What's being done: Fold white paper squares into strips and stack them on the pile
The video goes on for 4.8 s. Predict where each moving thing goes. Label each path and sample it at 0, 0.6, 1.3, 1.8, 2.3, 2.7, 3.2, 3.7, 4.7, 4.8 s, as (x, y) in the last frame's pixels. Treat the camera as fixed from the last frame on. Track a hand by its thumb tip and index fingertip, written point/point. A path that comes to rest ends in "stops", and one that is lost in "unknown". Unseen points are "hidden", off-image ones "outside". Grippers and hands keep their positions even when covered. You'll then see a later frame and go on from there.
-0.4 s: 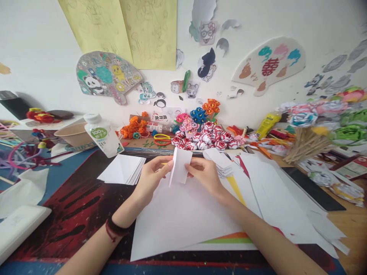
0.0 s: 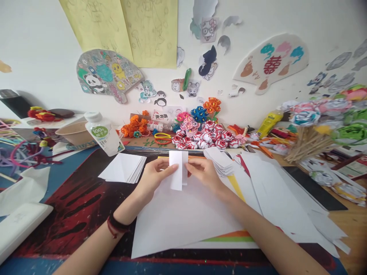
white paper square: (178, 169) (178, 175) (178, 177) (179, 178) (182, 186) (185, 187) (185, 184) (184, 181) (186, 174) (188, 173)
left hand: (178, 164)/(178, 162) (178, 164)/(180, 165) (178, 165)/(179, 165) (179, 166)/(180, 167) (175, 164)/(176, 169) (175, 162)/(175, 174) (179, 167)/(178, 176) (181, 169)/(180, 177) (182, 170)/(180, 179) (183, 170)/(182, 179)
right hand: (186, 164)/(182, 168) (184, 167)/(183, 170) (187, 165)/(185, 168) (187, 165)/(187, 170) (186, 169)/(187, 174) (187, 169)/(189, 175) (190, 166)/(191, 174) (190, 164)/(192, 170) (195, 159)/(195, 166) (196, 158)/(197, 165)

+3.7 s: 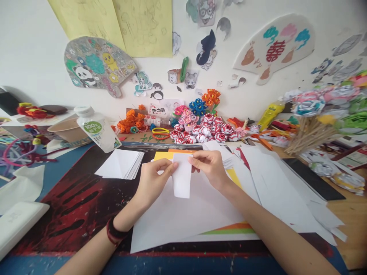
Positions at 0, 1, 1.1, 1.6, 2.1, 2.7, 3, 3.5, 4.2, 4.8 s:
white paper square: (182, 176) (184, 168) (186, 167) (188, 162) (185, 158) (186, 166) (184, 177) (184, 180) (179, 175) (184, 186)
left hand: (178, 164)/(178, 172) (180, 164)/(178, 174) (181, 165)/(180, 174) (182, 167)/(179, 178) (175, 162)/(174, 175) (176, 166)/(172, 176) (178, 166)/(178, 173) (180, 166)/(180, 174) (176, 168)/(175, 173) (181, 176)/(181, 182)
right hand: (188, 158)/(190, 165) (193, 153)/(193, 160) (194, 152)/(195, 160) (198, 149)/(198, 157) (198, 147)/(195, 155) (189, 155)/(189, 158) (183, 162)/(189, 167) (182, 164)/(189, 169) (185, 168)/(189, 169) (185, 178)/(184, 180)

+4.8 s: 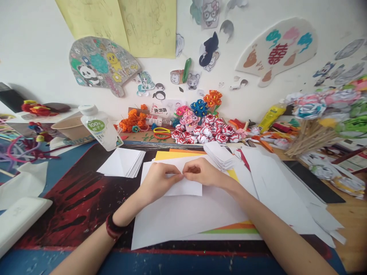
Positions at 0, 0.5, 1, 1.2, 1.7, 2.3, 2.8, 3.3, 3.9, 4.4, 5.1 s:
white paper square: (185, 186) (190, 183) (188, 164) (184, 168) (182, 179) (182, 186) (188, 174) (199, 159) (195, 168) (184, 179) (185, 185)
left hand: (182, 175)/(183, 181) (183, 174)/(183, 177) (167, 158)/(167, 162) (173, 161)/(174, 166) (181, 170)/(180, 174) (177, 175)/(173, 183) (176, 174)/(172, 182) (170, 171)/(166, 179) (184, 169)/(184, 170) (181, 169)/(182, 175) (179, 174)/(176, 182)
right hand: (187, 177)/(185, 180) (191, 175)/(192, 179) (206, 160)/(208, 163) (193, 159)/(190, 156) (185, 168)/(186, 173) (186, 171)/(186, 178) (193, 163)/(191, 170) (208, 148)/(207, 151) (193, 161)/(181, 157) (186, 165)/(187, 165) (188, 167)/(187, 172)

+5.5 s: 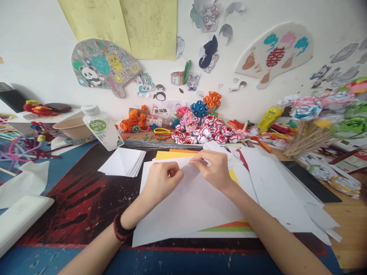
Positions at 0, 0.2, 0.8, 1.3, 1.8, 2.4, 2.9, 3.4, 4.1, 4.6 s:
white paper square: (188, 174) (188, 170) (187, 164) (187, 177) (192, 187) (187, 165) (181, 161) (190, 162) (186, 174) (186, 181)
left hand: (177, 173)/(175, 181) (176, 172)/(174, 180) (180, 162)/(180, 158) (182, 170)/(183, 174) (184, 176)/(185, 179) (171, 161)/(172, 163) (178, 161)/(177, 151) (185, 169)/(187, 156) (180, 160)/(183, 163) (185, 166)/(185, 167)
right hand: (195, 159)/(193, 164) (195, 157)/(195, 163) (195, 153)/(196, 155) (191, 171)/(189, 175) (193, 176)/(196, 181) (205, 163)/(209, 167) (192, 159)/(193, 164) (194, 161)/(203, 167) (193, 160)/(191, 162) (190, 169)/(189, 171)

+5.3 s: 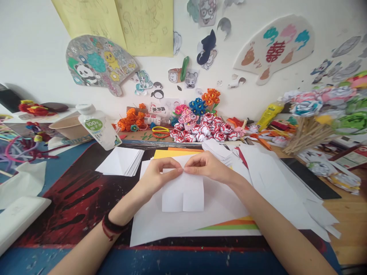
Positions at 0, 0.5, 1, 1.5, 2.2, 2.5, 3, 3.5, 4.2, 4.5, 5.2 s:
white paper square: (183, 189) (184, 191) (185, 195) (185, 177) (186, 177) (185, 180) (183, 167) (185, 176) (185, 175) stops
left hand: (185, 169)/(182, 173) (183, 168)/(182, 171) (182, 166)/(180, 169) (178, 163)/(174, 165) (177, 165)/(174, 168) (177, 165)/(173, 169) (175, 164)/(173, 167) (176, 162)/(170, 169) (175, 161)/(172, 165) (175, 160)/(173, 165) (174, 162)/(169, 169)
right hand: (186, 171)/(184, 173) (186, 169)/(184, 172) (186, 167)/(185, 169) (189, 164)/(187, 164) (185, 163)/(185, 165) (184, 163)/(185, 166) (185, 161)/(187, 163) (185, 164)/(188, 164) (186, 163)/(186, 162) (187, 164)/(184, 163) (187, 165)/(187, 161)

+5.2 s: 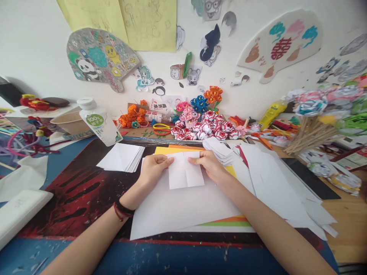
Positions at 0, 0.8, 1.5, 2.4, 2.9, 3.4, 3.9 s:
white paper square: (185, 170) (185, 167) (182, 163) (181, 159) (181, 158) (182, 155) (183, 151)
left hand: (175, 159)/(169, 166) (173, 156)/(169, 164) (174, 157)/(171, 163) (175, 158)/(176, 159) (177, 161)/(175, 161) unknown

